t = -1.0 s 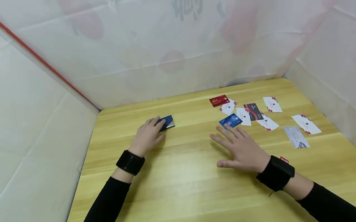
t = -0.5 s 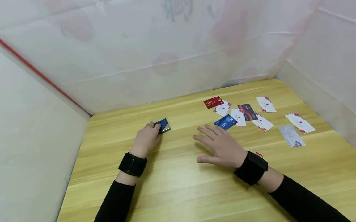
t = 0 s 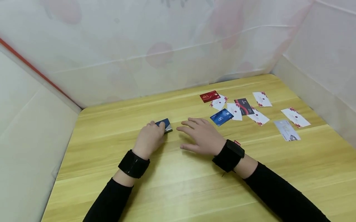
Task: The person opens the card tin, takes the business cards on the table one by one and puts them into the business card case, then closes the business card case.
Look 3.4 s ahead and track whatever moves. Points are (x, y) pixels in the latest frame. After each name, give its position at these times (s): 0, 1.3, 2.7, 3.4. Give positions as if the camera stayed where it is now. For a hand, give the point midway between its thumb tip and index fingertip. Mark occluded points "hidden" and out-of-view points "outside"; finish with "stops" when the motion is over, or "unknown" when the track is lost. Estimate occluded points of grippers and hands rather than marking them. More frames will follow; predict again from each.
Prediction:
blue and silver business card case: (162, 127) (187, 149) (181, 147) (183, 147)
left hand: (161, 133) (187, 154) (176, 137) (177, 146)
right hand: (181, 138) (190, 154) (188, 150) (196, 135)

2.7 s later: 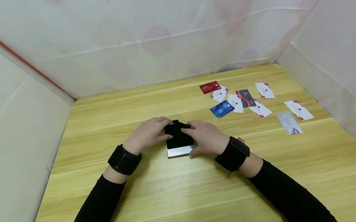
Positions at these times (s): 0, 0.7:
left hand: (174, 132) (175, 140)
right hand: (187, 145) (195, 129)

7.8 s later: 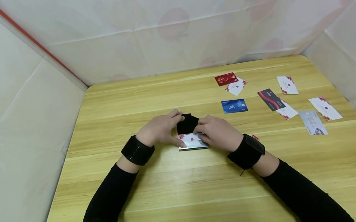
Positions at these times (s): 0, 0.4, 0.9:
right hand: (199, 137) (199, 138) (209, 122)

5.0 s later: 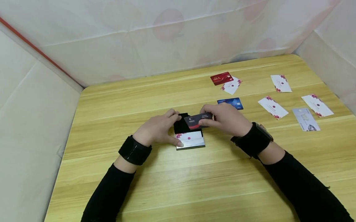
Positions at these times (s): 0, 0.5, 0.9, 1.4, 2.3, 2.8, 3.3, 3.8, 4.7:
dark gray card with red stripe: (199, 121) (191, 128) (190, 131) (188, 132) (187, 132) (188, 134) (188, 136) stops
right hand: (202, 121) (196, 128) (195, 130) (192, 128) (192, 127) (194, 131) (194, 134) stops

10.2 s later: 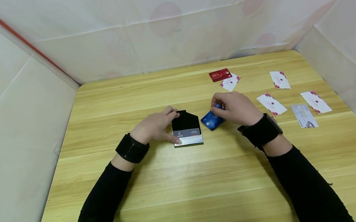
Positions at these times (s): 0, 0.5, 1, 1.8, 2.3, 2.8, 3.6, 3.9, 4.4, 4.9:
blue VIP card: (214, 118) (215, 114) (206, 111) (193, 121) (187, 125) (186, 129) (186, 131) (186, 133) stops
right hand: (216, 109) (216, 104) (209, 105) (204, 112) (197, 119) (194, 125) (195, 127) (194, 128) stops

